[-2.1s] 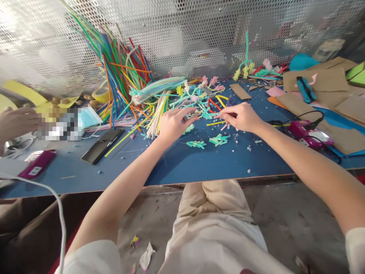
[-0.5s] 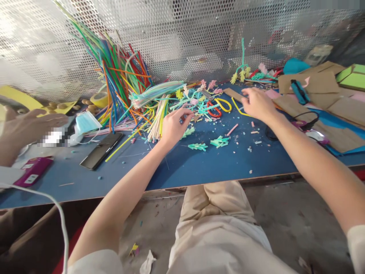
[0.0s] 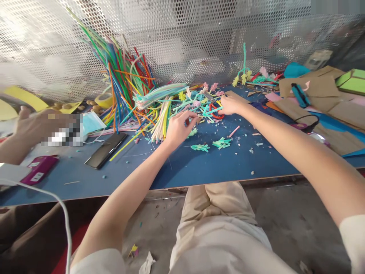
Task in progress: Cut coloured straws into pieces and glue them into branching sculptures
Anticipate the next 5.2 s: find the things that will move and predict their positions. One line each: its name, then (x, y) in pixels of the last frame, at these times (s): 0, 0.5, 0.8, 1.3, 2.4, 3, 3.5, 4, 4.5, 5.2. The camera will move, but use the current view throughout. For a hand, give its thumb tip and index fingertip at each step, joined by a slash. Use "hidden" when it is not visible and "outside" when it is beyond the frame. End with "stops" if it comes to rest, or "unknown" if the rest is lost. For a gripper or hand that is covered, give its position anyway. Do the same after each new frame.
red and yellow handled scissors: (214, 104) (235, 89) (243, 88) (249, 102) (235, 121) (221, 109) stops
right hand: (219, 114)/(221, 108) (229, 97)/(240, 100) (234, 100)/(249, 101) (240, 113)/(246, 110) (226, 132)/(237, 124) (227, 107)/(223, 105) (219, 117)/(217, 122) (217, 120)/(215, 123) (221, 131)/(220, 129) (221, 137)/(219, 138)

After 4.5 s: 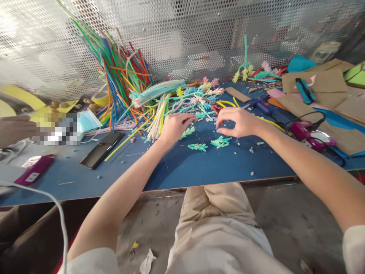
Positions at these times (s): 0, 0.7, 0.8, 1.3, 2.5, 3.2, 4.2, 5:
teal pipe-cleaner branch: (203, 116) (204, 117) (204, 117) (207, 119) (210, 123) (209, 122) (207, 120) (209, 123)
left hand: (195, 120)/(196, 119) (196, 120)/(196, 120) (196, 120)/(196, 120) (198, 122)/(198, 121) (203, 126)/(205, 122) (202, 127)/(205, 124) (203, 125)/(202, 122) (203, 126)/(204, 125)
right hand: (219, 130)/(218, 128) (219, 136)/(218, 137) (218, 135)/(217, 136) (218, 125)/(217, 126) (216, 123)/(216, 124) (214, 122)/(215, 123) stops

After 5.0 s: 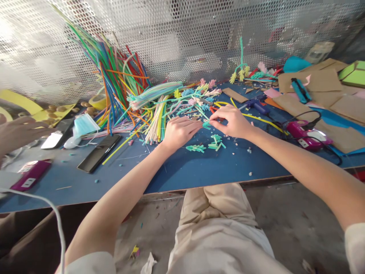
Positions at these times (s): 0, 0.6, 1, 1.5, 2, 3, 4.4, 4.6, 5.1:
left hand: (201, 128)/(201, 126) (201, 128)/(202, 126) (199, 125)/(199, 123) (193, 119)/(192, 119) (195, 121)/(195, 121) (194, 120)/(194, 121) (206, 127)/(207, 125) stops

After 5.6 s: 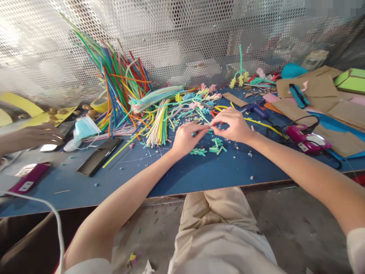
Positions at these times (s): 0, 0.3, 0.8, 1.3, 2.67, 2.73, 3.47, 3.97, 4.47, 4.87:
red and yellow handled scissors: (214, 110) (214, 110) (214, 110) (214, 110) (214, 110) (217, 111) (221, 105) (220, 102) (223, 102) (224, 102)
teal pipe-cleaner branch: (209, 127) (210, 127) (210, 127) (210, 128) (210, 130) (210, 130) (211, 123) (205, 119) stops
left hand: (208, 131)/(209, 129) (209, 130)/(210, 129) (208, 131)/(210, 129) (209, 131)/(207, 133) (202, 131)/(203, 129) (203, 132)/(204, 130) (202, 124)/(202, 124) (195, 121)/(197, 121) (197, 122)/(198, 122) (198, 123)/(199, 123)
right hand: (213, 126)/(213, 128) (213, 126)/(213, 128) (214, 125)/(214, 128) (213, 128)/(215, 129) (230, 112)/(229, 108) (228, 113)/(227, 108) (227, 116)/(230, 115) (213, 119)/(222, 117) (214, 119)/(224, 115) (215, 118)/(223, 114)

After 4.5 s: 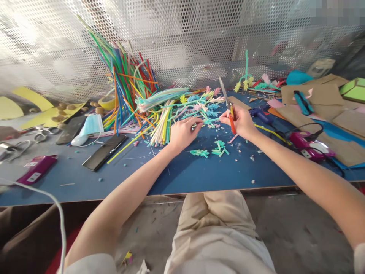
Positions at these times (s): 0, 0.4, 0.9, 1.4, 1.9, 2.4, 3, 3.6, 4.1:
red and yellow handled scissors: (229, 106) (230, 106) (232, 104) (221, 120) (219, 120) (219, 121) (220, 121) (225, 120) (223, 122)
teal pipe-cleaner branch: (210, 121) (211, 121) (210, 115) (198, 105) (201, 107) (203, 108) (202, 109) (199, 108) (203, 111)
left hand: (201, 124)/(202, 124) (202, 124)/(203, 125) (199, 121)/(200, 121) (188, 114)/(189, 114) (191, 117)/(192, 117) (194, 117)/(193, 118) (194, 118)/(194, 118) stops
right hand: (218, 121)/(228, 118) (219, 120)/(227, 117) (221, 118)/(227, 117) (218, 130)/(229, 122) (215, 131)/(227, 124) (215, 132)/(229, 126) (216, 133)/(229, 128) (218, 129)/(233, 125) (218, 130)/(230, 122)

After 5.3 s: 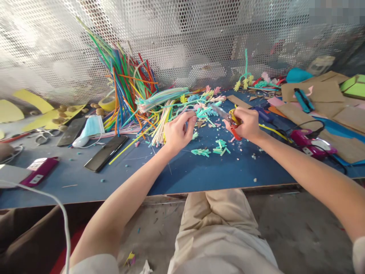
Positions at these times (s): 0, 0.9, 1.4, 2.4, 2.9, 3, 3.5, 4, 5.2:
red and yellow handled scissors: (229, 119) (222, 117) stops
teal pipe-cleaner branch: (205, 113) (211, 118) (211, 121) (210, 123) (210, 123) (210, 123) (209, 125) (210, 126) (210, 122)
left hand: (195, 118)/(196, 118) (200, 124)/(201, 123) (200, 125)/(201, 124) (201, 127)/(201, 125) (200, 128)/(201, 125) (199, 127)/(201, 125) (199, 128)/(200, 127) (201, 129)/(201, 129) (201, 123)/(201, 122)
right hand: (226, 121)/(240, 123) (224, 122)/(225, 118) (228, 116)/(223, 115) (221, 123)/(218, 125) (221, 124)/(218, 125) (220, 124)/(218, 126) (218, 128)/(217, 129) (220, 127)/(218, 128) (225, 131)/(224, 132)

